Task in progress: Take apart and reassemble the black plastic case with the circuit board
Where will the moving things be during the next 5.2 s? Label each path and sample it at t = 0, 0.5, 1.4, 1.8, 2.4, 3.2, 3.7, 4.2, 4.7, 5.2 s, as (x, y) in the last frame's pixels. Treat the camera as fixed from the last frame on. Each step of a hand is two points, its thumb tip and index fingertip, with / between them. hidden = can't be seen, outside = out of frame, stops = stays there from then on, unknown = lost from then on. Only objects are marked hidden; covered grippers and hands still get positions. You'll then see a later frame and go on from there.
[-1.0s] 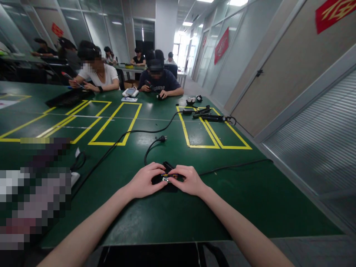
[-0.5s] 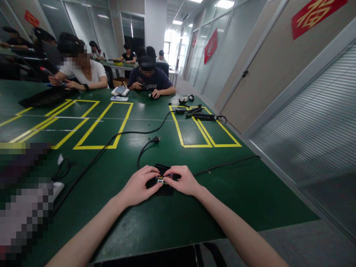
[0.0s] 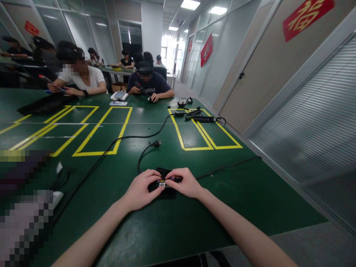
green circuit board with attached power cord: (162, 183) (163, 183) (161, 184) (161, 184) (161, 184) (162, 181) (163, 181) (162, 176) (163, 181) (163, 181)
left hand: (163, 186)/(164, 185) (164, 185)/(165, 183) (164, 188)/(164, 186) (164, 189)/(164, 184) (163, 189)/(164, 185) (159, 185)/(162, 179) (154, 181)/(160, 180) (154, 177)/(154, 178) (154, 181)/(156, 181) (152, 179)/(154, 185)
right hand: (164, 182)/(164, 182) (165, 181)/(165, 181) (165, 186)/(166, 184) (164, 186)/(165, 184) (165, 186)/(165, 185) (168, 185)/(166, 179) (169, 187)/(162, 176) (175, 173)/(176, 175) (176, 181)/(173, 181) (173, 175)/(177, 181)

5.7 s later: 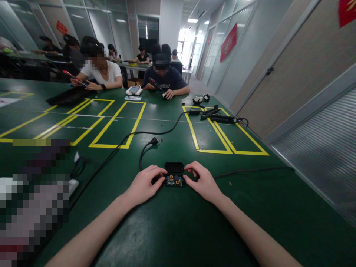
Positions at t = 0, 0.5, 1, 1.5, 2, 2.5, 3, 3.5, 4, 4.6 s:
black plastic case top half: (174, 168) (173, 170) (176, 169) (177, 168) (178, 172) (178, 172) (179, 178) (177, 179) (178, 180) (179, 183)
left hand: (163, 177)/(167, 176) (163, 176)/(165, 171) (163, 177)/(166, 175) (163, 178)/(166, 176) (163, 178)/(164, 181) (162, 179)/(161, 180) (161, 179)/(161, 181) (164, 189)/(169, 174) (166, 186)/(171, 174) (168, 188)/(174, 178)
right hand: (186, 176)/(183, 172) (184, 175)/(177, 173) (184, 175)/(178, 175) (184, 176)/(180, 177) (185, 175)/(182, 169) (184, 176)/(181, 172) (187, 179)/(180, 180) (182, 189)/(178, 181) stops

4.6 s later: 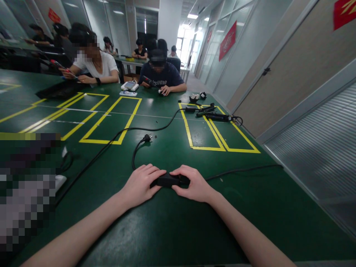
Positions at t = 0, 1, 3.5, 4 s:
black plastic case top half: (169, 179) (170, 182) hidden (239, 148)
black plastic case bottom half: (168, 185) (170, 187) hidden (236, 151)
left hand: (160, 184)/(167, 175) (166, 187)/(168, 180) (163, 188)/(168, 185) (163, 188)/(168, 185)

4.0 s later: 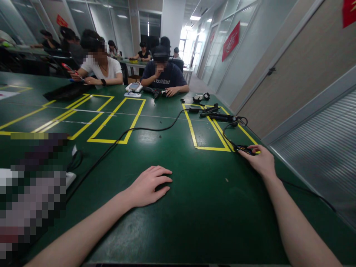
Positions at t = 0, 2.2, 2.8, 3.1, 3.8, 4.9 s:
green circuit board with attached power cord: hidden hidden (193, 158) (173, 187) (174, 185) (173, 180)
black plastic case top half: (245, 148) hidden (195, 153) (171, 162) stops
black plastic case bottom half: (241, 151) hidden (190, 163) (168, 192) (174, 192) (174, 192)
left hand: (168, 187)/(172, 185) (169, 188)/(172, 186) (169, 182)/(172, 184) (172, 192)/(174, 184) (171, 187)/(173, 182) (170, 190)/(173, 174)

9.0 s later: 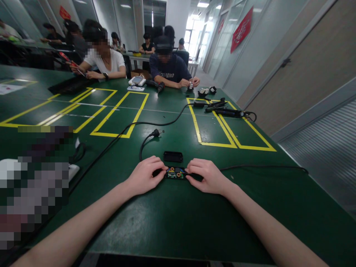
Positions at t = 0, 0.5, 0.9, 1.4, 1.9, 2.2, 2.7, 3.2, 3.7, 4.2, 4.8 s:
black plastic case top half: (173, 156) (173, 156) (173, 157) (175, 160) (176, 161) (176, 163) (176, 163) (175, 172) (175, 171) (177, 171) (178, 173)
left hand: (164, 171)/(165, 175) (166, 170)/(166, 174) (164, 166)/(168, 160) (165, 167)/(169, 167) (165, 167)/(168, 170) (164, 166)/(164, 166) (165, 165)/(168, 159) (165, 167)/(170, 166) (172, 180)/(176, 167) (174, 177)/(175, 167) (176, 179)/(178, 169)
right hand: (188, 176)/(188, 178) (187, 179)/(188, 179) (186, 167)/(180, 158) (185, 167)/(179, 166) (185, 167)/(184, 168) (185, 167)/(181, 157) (184, 167)/(180, 159) (183, 174)/(183, 175) (180, 179)/(178, 171) (180, 177)/(177, 170) (178, 180)/(176, 170)

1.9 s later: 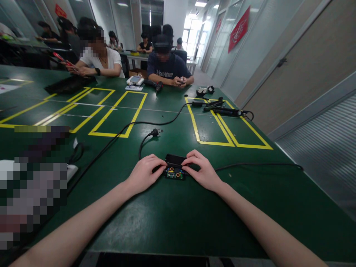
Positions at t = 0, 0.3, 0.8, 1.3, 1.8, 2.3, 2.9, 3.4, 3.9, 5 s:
black plastic case top half: (175, 160) (175, 162) (175, 162) (174, 171) (174, 170) (176, 170) (177, 172) (181, 176) (238, 126) (243, 140)
black plastic case bottom half: (175, 178) (175, 178) (175, 178) (175, 178) (173, 176) (176, 175) (177, 177) (180, 180) (235, 130) (242, 144)
left hand: (164, 166)/(166, 169) (163, 166)/(162, 165) (164, 164)/(167, 159) (164, 166)/(168, 165) (171, 179)/(174, 166) (173, 176)/(174, 166) (175, 178)/(177, 168) (176, 180)/(180, 170) (169, 171)/(176, 166) (172, 181)/(173, 176)
right hand: (184, 166)/(183, 167) (183, 166)/(180, 157) (183, 166)/(178, 158) (182, 173)/(182, 174) (179, 177)/(177, 170) (179, 176)/(176, 169) (177, 179)/(175, 169) (180, 187)/(182, 176) (241, 129)/(244, 137) (241, 143)/(245, 140)

